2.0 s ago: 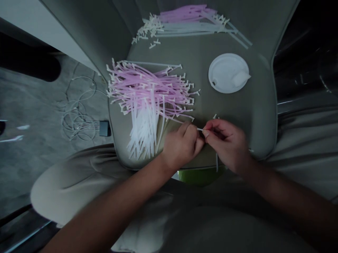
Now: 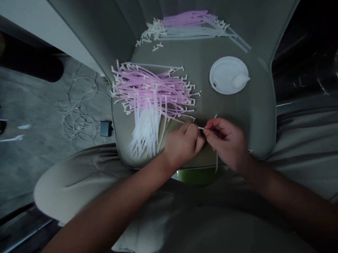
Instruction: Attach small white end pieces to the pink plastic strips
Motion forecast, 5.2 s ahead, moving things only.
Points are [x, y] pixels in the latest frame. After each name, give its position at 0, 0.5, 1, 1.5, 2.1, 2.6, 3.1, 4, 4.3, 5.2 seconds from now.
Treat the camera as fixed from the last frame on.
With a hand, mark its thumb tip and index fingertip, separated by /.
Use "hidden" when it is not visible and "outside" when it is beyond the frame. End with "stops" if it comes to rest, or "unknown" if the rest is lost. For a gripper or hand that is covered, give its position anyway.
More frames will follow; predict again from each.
white plastic strip with end pieces: [217, 151] [216, 152] [217, 153] [217, 154] [218, 154] [217, 153] [219, 144] [219, 139] [218, 139] [220, 150]
left hand: [196, 131]/[196, 138] [197, 132]/[195, 137] [197, 132]/[195, 138] [197, 132]/[196, 138] [198, 132]/[196, 138] [199, 132]/[196, 137] [197, 130]/[195, 137] [196, 125]/[196, 128] [196, 125]/[196, 127] [202, 126]/[198, 126]
right hand: [203, 132]/[205, 131] [203, 132]/[204, 131] [203, 133]/[203, 132] [204, 132]/[203, 132] [204, 132]/[204, 133] [204, 131]/[203, 130] [214, 120]/[211, 116] unknown

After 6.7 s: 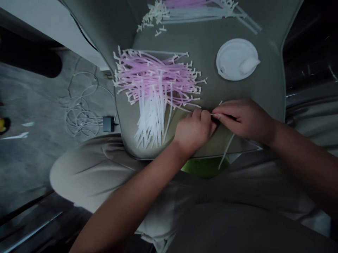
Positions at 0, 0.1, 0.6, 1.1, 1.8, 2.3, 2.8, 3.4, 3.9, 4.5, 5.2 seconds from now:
right hand: [215, 117]/[218, 125] [215, 118]/[220, 127] [215, 118]/[218, 127] [214, 116]/[218, 125] [216, 118]/[215, 116] [213, 117]/[213, 117] [213, 117]/[213, 117] stops

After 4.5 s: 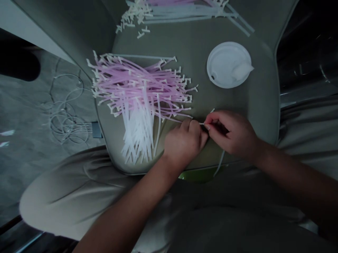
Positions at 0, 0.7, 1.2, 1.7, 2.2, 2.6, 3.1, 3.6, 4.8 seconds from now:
right hand: [206, 127]/[205, 127] [206, 126]/[204, 126] [205, 128]/[201, 125] [207, 127]/[199, 128] [207, 127]/[203, 132] [207, 127]/[204, 133] [207, 128]/[206, 135] [208, 128]/[205, 134] [209, 130]/[210, 136]

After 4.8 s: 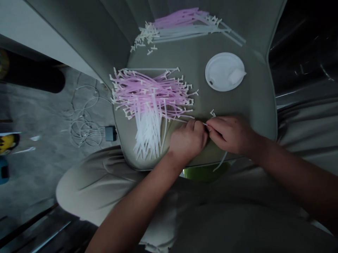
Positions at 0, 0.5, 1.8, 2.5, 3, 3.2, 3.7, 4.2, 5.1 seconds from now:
white plastic strip with end pieces: [226, 153] [226, 154] [225, 152] [225, 153] [225, 149] [231, 146] [234, 144] [236, 145] [228, 146]
left hand: [203, 128]/[197, 131] [203, 128]/[198, 132] [201, 128]/[198, 132] [203, 128]/[198, 132] [202, 128]/[198, 133] [205, 131]/[200, 136] [208, 132]/[201, 136] [207, 133]/[200, 137] [202, 130]/[198, 135]

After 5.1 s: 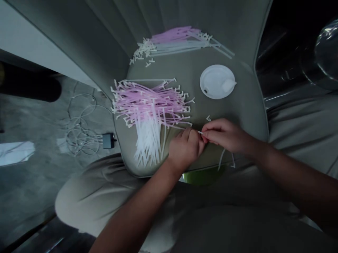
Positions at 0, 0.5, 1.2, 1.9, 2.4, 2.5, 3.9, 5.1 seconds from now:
white plastic strip with end pieces: [224, 149] [224, 152] [225, 150] [219, 142] [209, 142] [209, 142] hidden hidden
left hand: [199, 135]/[196, 140] [199, 135]/[197, 140] [200, 133]/[196, 139] [194, 128]/[193, 134] [184, 128]/[186, 134] [182, 132]/[185, 138] [165, 136]/[152, 121] [103, 111]/[97, 108]
right hand: [203, 135]/[207, 144] [204, 134]/[207, 143] [205, 133]/[208, 142] [206, 133]/[204, 134] [208, 142]/[208, 134] [210, 144]/[209, 138] outside [242, 74]/[241, 71]

